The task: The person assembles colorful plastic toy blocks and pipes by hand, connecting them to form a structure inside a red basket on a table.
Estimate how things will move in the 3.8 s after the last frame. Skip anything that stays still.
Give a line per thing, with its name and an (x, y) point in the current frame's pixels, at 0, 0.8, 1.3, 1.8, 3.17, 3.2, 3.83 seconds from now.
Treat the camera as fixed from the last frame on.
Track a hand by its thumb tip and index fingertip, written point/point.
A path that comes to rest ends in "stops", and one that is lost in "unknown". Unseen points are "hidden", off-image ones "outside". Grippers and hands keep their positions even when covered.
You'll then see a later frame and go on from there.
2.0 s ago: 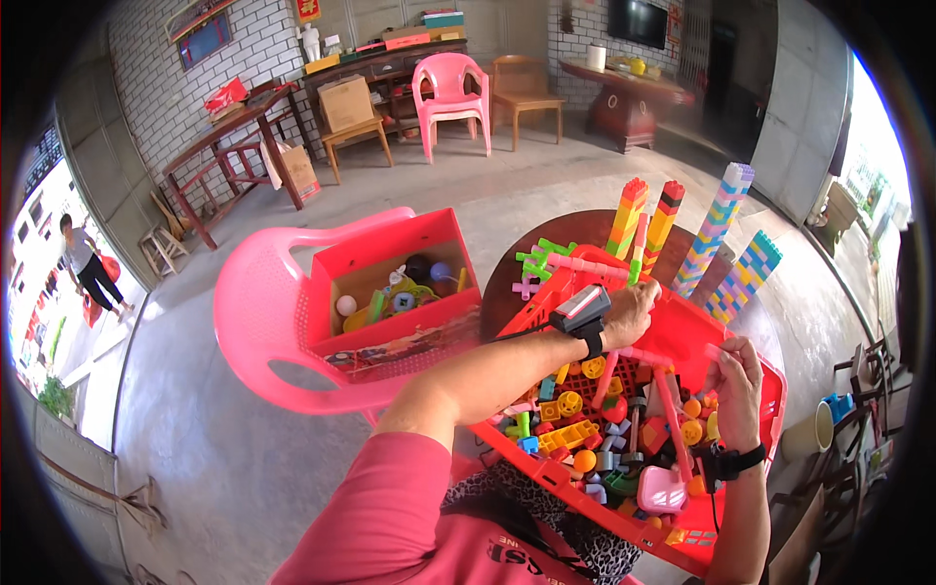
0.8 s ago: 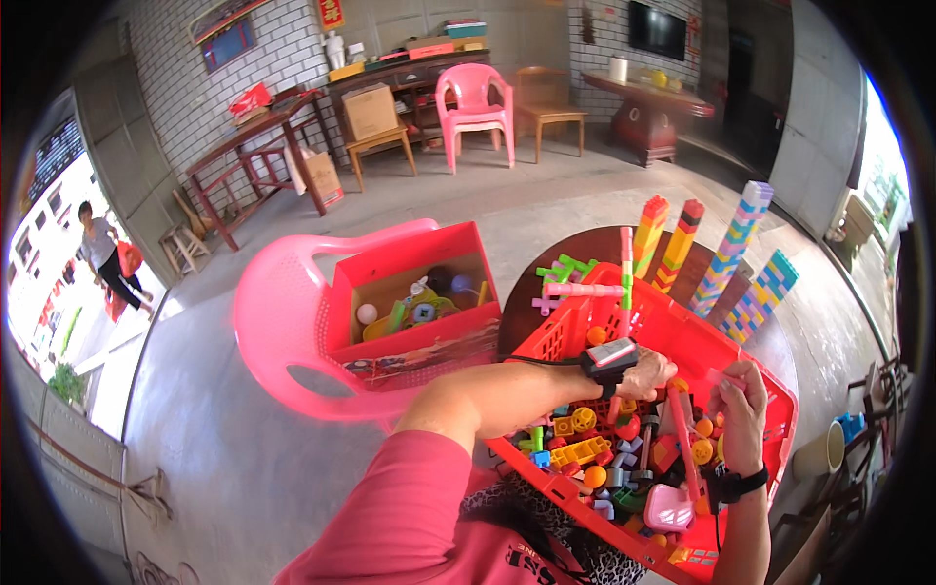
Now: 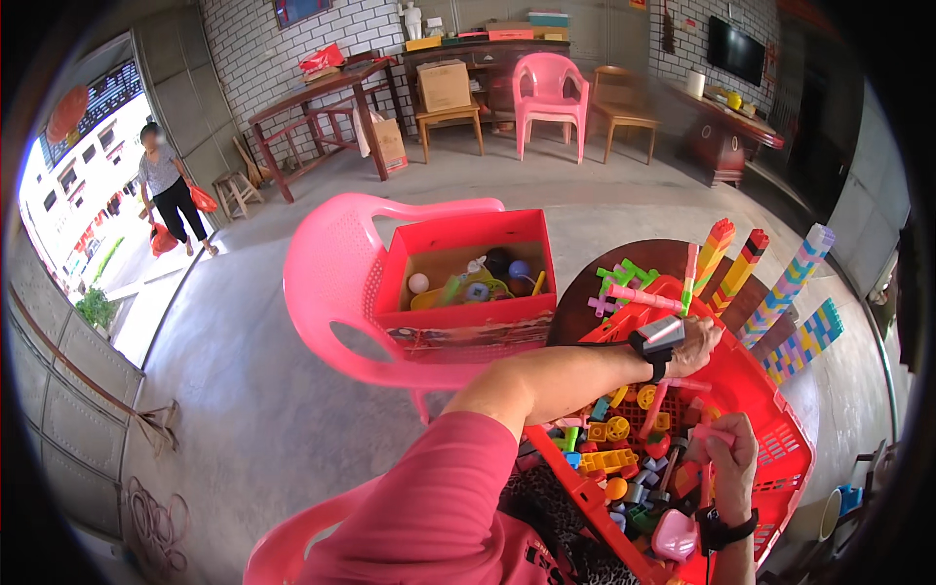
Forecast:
pink and green pipe structure: (679, 333) (677, 327) (673, 327) (694, 347) (690, 366) stops
left hand: (705, 350)/(705, 344) (698, 317)/(698, 309) (693, 319)/(697, 314) (718, 333)/(729, 325) (724, 350)/(734, 341) stops
right hand: (712, 439)/(715, 431) (710, 439)/(711, 433) (704, 443)/(706, 433) (696, 452)/(705, 439) (709, 448)/(713, 434) stops

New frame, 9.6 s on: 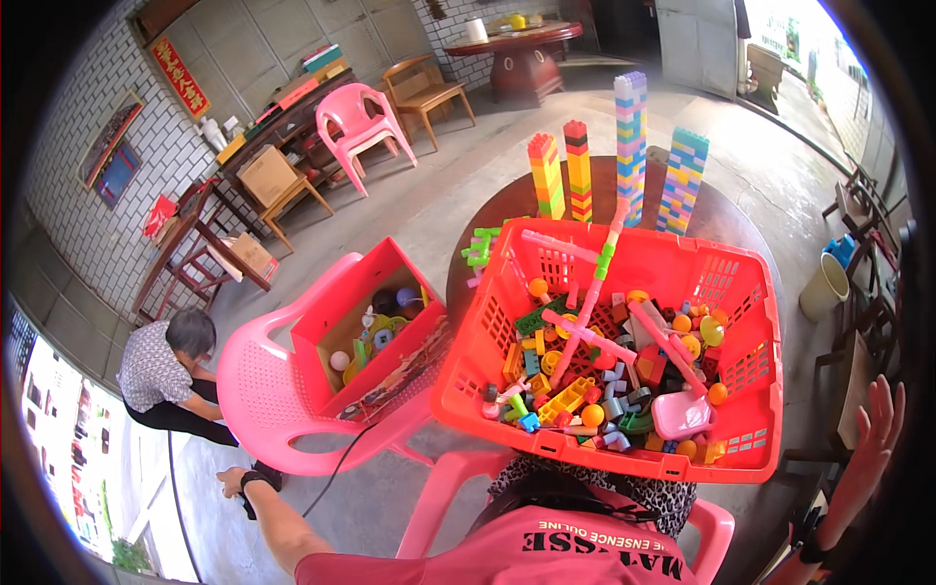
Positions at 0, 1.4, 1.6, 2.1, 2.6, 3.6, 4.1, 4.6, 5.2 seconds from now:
short pink toy pipe: (667, 331) (667, 331) (667, 331) (649, 328) (642, 324) (652, 319) (647, 315) (650, 322) (657, 323)
left hand: (213, 459)/(213, 467) (307, 285)/(283, 279) (209, 336)/(194, 348) (202, 438)/(196, 468) (203, 458)/(208, 484) (198, 373)/(185, 378) (621, 281)/(636, 245) (603, 266)/(602, 235) (609, 268)/(603, 244)

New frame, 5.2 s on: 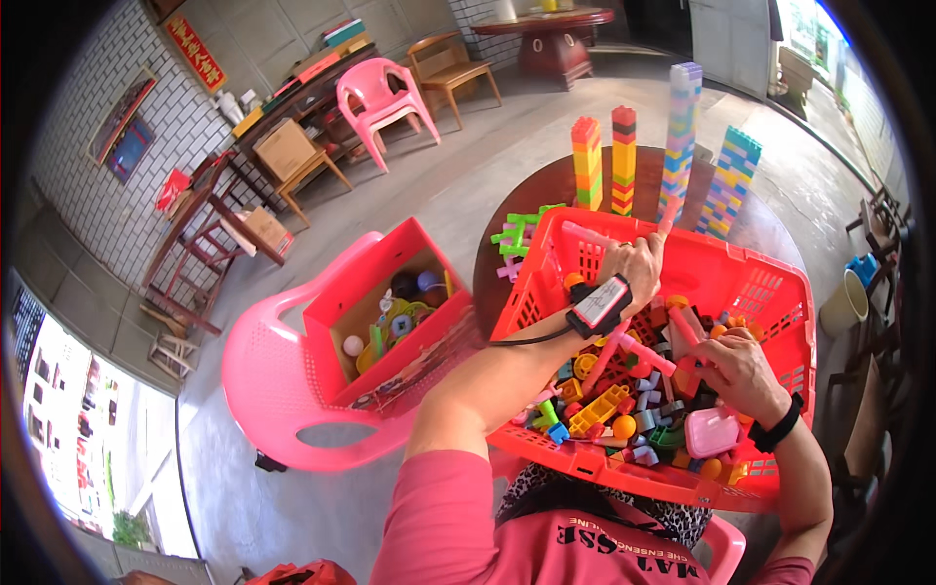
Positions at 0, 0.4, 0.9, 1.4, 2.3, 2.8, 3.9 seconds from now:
pink and green pipe structure: (630, 304) (633, 305) (667, 262) (688, 302) (679, 325) (676, 328) (628, 291)
short pink toy pipe: (693, 331) (697, 329) (700, 362) stops
left hand: (651, 269)/(647, 242) (649, 270)/(646, 242) (669, 240)/(666, 202) (688, 295)/(707, 276) (702, 309)/(698, 306) (704, 300)/(698, 308) (639, 235)/(636, 208)
right hand: (702, 375)/(701, 359) (713, 364)/(715, 350) (734, 333)/(741, 297) (737, 320)/(754, 271) (698, 345)/(706, 336) (698, 345)/(706, 342) (829, 510)/(846, 499)

